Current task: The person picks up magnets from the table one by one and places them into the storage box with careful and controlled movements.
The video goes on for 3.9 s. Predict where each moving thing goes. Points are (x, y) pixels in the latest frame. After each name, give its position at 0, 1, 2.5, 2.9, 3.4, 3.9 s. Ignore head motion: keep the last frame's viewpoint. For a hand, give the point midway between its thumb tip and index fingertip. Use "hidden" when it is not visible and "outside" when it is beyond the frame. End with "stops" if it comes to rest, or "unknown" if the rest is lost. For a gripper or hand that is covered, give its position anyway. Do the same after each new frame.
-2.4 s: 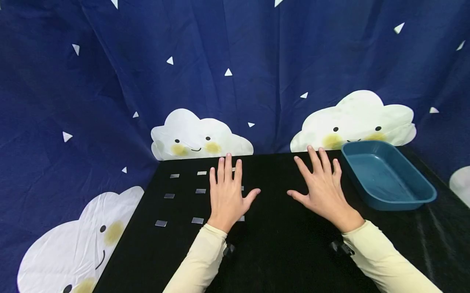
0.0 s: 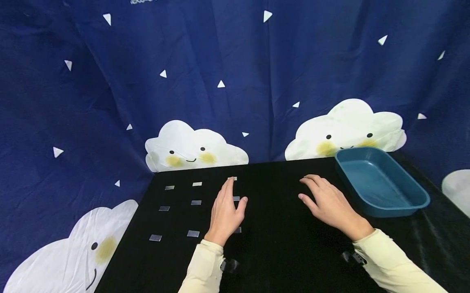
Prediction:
right hand: (302, 187) (317, 187) (344, 184) (353, 179) (359, 173) (369, 170)

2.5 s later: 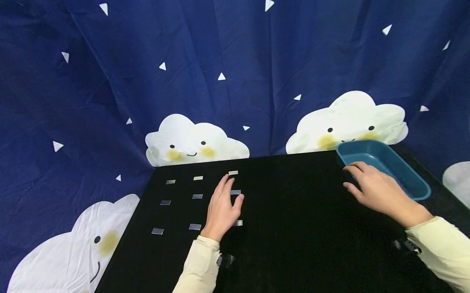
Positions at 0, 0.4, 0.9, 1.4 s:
right hand: (346, 177) (354, 172) (361, 167) (371, 164)

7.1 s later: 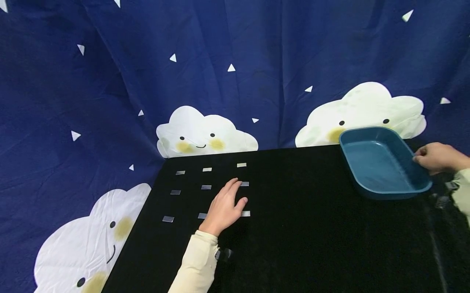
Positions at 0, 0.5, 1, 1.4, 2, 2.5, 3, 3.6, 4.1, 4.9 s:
blue plastic storage box: hidden hidden hidden (343, 169) (331, 171) (319, 174) (309, 178) (294, 188) (284, 193) (284, 196)

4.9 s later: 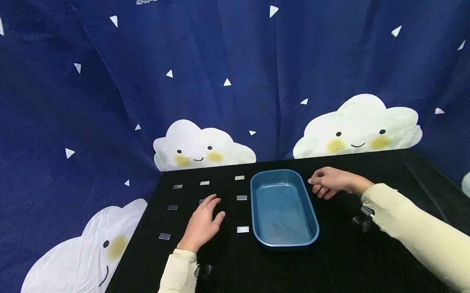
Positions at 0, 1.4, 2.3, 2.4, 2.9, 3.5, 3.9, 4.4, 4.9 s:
left hand: (225, 206) (217, 202) (206, 195) (207, 193) (219, 186) (228, 180) (233, 177) stops
right hand: (311, 184) (304, 193) stops

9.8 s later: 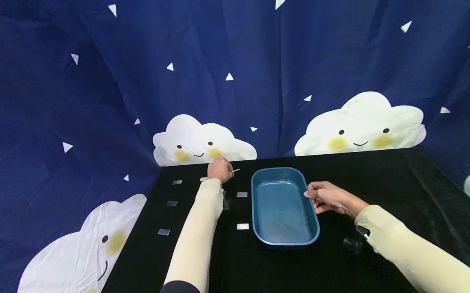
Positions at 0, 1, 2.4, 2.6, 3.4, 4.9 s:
small silver rectangular magnet: (236, 170) (219, 165) (213, 157) (216, 156) (231, 158) (256, 170)
left hand: (235, 174) (217, 168) (210, 158) (213, 157) (228, 160) (253, 171)

